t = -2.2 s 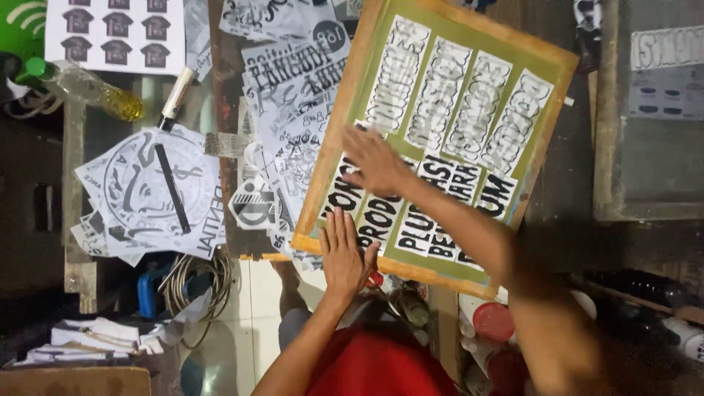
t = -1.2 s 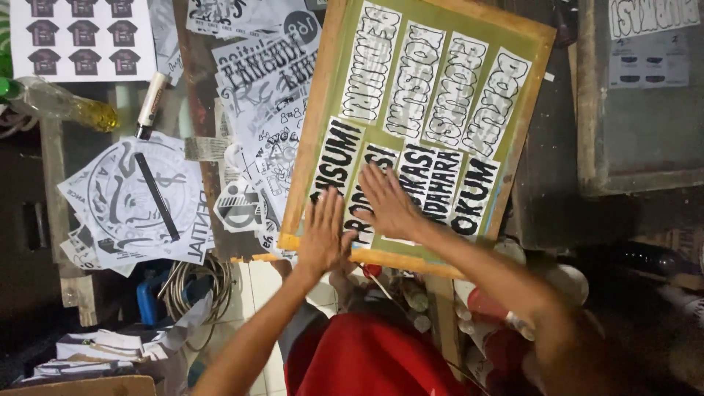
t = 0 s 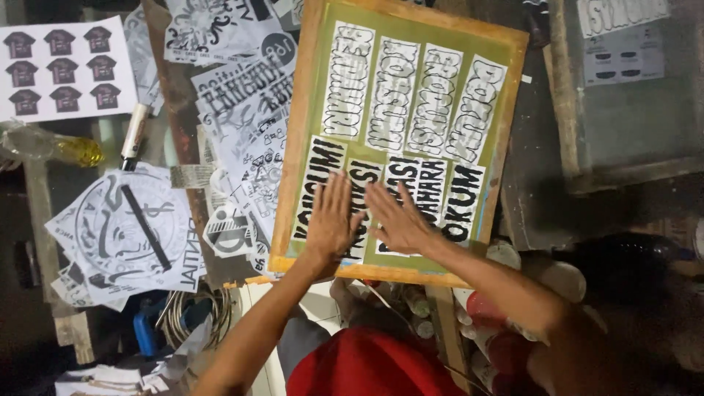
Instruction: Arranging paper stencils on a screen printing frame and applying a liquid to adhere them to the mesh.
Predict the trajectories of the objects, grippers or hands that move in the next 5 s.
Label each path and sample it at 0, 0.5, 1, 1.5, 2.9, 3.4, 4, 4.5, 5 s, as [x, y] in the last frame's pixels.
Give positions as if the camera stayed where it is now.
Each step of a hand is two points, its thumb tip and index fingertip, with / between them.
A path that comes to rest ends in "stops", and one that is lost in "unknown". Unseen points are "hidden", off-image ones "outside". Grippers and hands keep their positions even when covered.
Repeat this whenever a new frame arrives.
left hand: [367, 214]/[350, 183] [385, 233]/[370, 196] [383, 247]/[357, 210] [435, 275]/[438, 229] [435, 213]/[425, 172] [356, 174]/[322, 132] [365, 197]/[327, 160] [404, 257]/[404, 216] [424, 230]/[428, 188]
right hand: [368, 227]/[363, 192] [390, 236]/[393, 202] [384, 232]/[394, 196] [443, 205]/[456, 180] [438, 209]/[462, 183] [382, 221]/[387, 184] [386, 213]/[396, 177] [411, 247]/[420, 215] [424, 234]/[440, 203]

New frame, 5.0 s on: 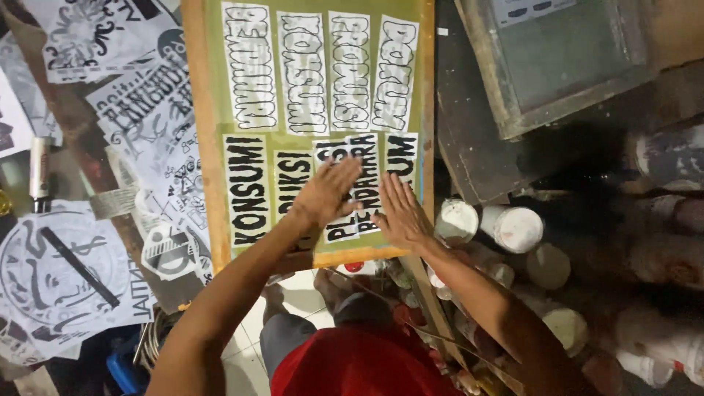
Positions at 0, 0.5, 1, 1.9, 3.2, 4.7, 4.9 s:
left hand: [366, 209]/[363, 166] [340, 196]/[320, 165] [318, 205]/[286, 176] [307, 195]/[281, 169] [374, 213]/[372, 176] [332, 282]/[315, 237] [317, 285]/[287, 244]
right hand: [371, 212]/[381, 178] [334, 171]/[330, 152] [313, 147]/[320, 145] [322, 146]/[324, 145] [382, 185]/[392, 155] [325, 148]/[328, 149] [326, 147]/[328, 151]

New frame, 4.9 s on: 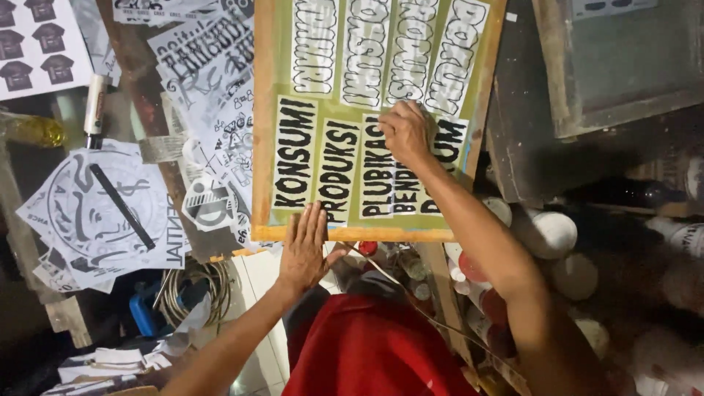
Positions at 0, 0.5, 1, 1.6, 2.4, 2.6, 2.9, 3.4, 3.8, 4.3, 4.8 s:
paper strip with solid black PLUBIKASI lettering: [377, 167] [376, 168] [377, 169] [358, 174] stops
left hand: [349, 258]/[325, 213] [379, 263]/[354, 218] [366, 259]/[354, 225] [359, 198]/[341, 170] [399, 196]/[408, 160] [409, 171]/[404, 127] [417, 171]/[398, 126] [409, 231]/[415, 187] [424, 177]/[418, 130] [405, 260]/[413, 221] [415, 190]/[418, 157]
right hand: [381, 121]/[380, 126] [377, 126]/[378, 122] [377, 123]/[380, 123] [367, 116]/[370, 107] [413, 167]/[428, 138] [413, 170]/[429, 139] [434, 111]/[466, 86] [427, 134]/[454, 107] [397, 212]/[418, 181] [411, 185]/[436, 157] [436, 147]/[454, 117]

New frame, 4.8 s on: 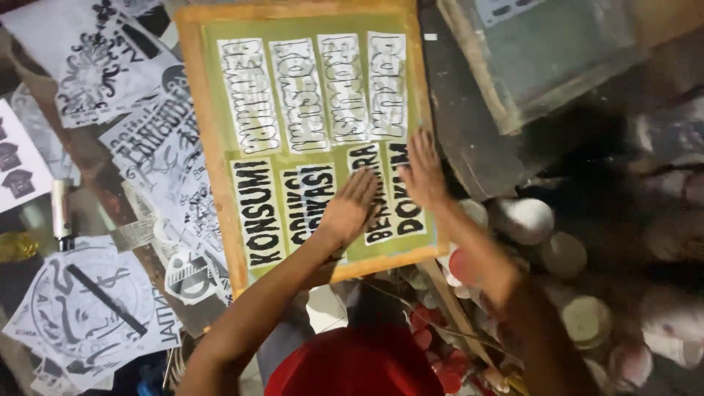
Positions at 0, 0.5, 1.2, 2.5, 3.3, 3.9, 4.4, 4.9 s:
left hand: [382, 211]/[377, 180] [402, 163]/[378, 133] [399, 165]/[377, 133] [388, 130]/[366, 94] [371, 58]/[344, 23] [358, 147]/[348, 126] [338, 103]/[319, 70] [351, 89]/[333, 59]
right hand: [392, 166]/[402, 135] [344, 88]/[326, 52] [372, 104]/[374, 61] [360, 95]/[365, 59] [371, 127]/[373, 94] [313, 119]/[292, 86] [329, 71]/[327, 39] [359, 104]/[352, 70]

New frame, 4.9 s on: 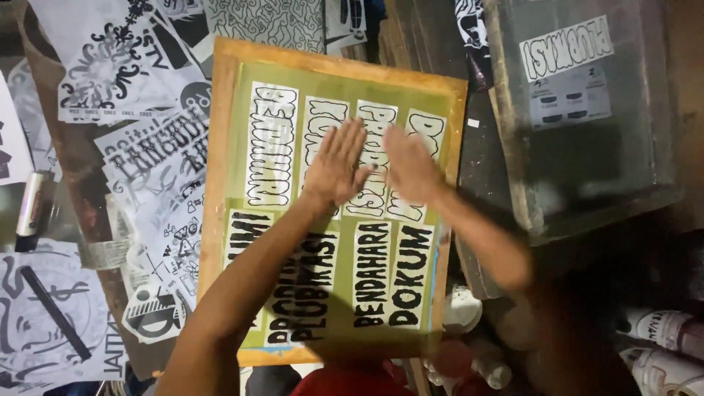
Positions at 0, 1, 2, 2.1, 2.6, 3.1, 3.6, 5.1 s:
left hand: [377, 168]/[366, 128] [316, 233]/[288, 197] [310, 121]/[278, 85] [313, 140]/[287, 105] [337, 124]/[321, 75] [313, 137]/[278, 87] [324, 166]/[293, 119] [301, 138]/[282, 108]
right hand: [379, 172]/[381, 136] [258, 157]/[247, 117] [321, 141]/[326, 102] [312, 166]/[314, 126] [371, 138]/[381, 105] [391, 143]/[415, 108] [353, 162]/[374, 130] [299, 155]/[304, 123]

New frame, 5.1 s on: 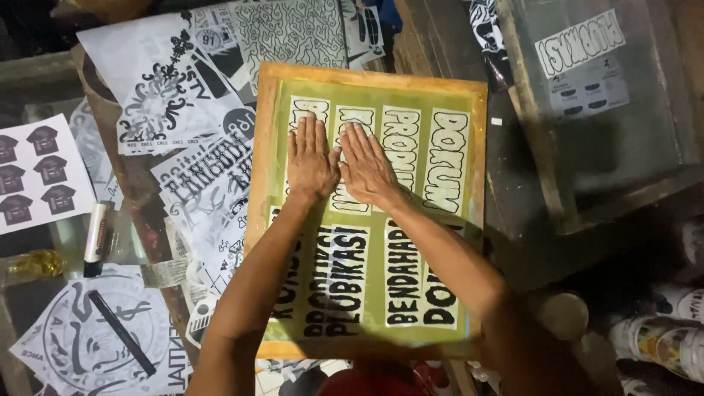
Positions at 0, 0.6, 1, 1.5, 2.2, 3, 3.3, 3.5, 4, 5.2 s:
wooden screen printing frame with green mesh: [365, 215] [359, 213] [376, 227] [380, 218] stops
paper strip with solid black PLUBIKASI lettering: [348, 282] [348, 282] [348, 282] [348, 282] [348, 282] [348, 282] [348, 282] [348, 282] [360, 310] [386, 312]
left hand: [340, 148]/[319, 123] [248, 178]/[249, 182] [273, 177]/[275, 184] [345, 293]/[346, 261] [387, 282]/[382, 245] [378, 316]/[363, 274] [385, 319]/[365, 274] [338, 327]/[319, 295] [355, 333]/[328, 294] [336, 344]/[304, 313]
right hand: [340, 164]/[342, 134] [466, 233]/[471, 236] [476, 270]/[472, 275] [365, 295]/[379, 270] [389, 280]/[407, 258] [416, 280]/[412, 268] [394, 245]/[393, 246] [372, 245]/[375, 241] [394, 292]/[390, 283] [352, 262]/[352, 261]

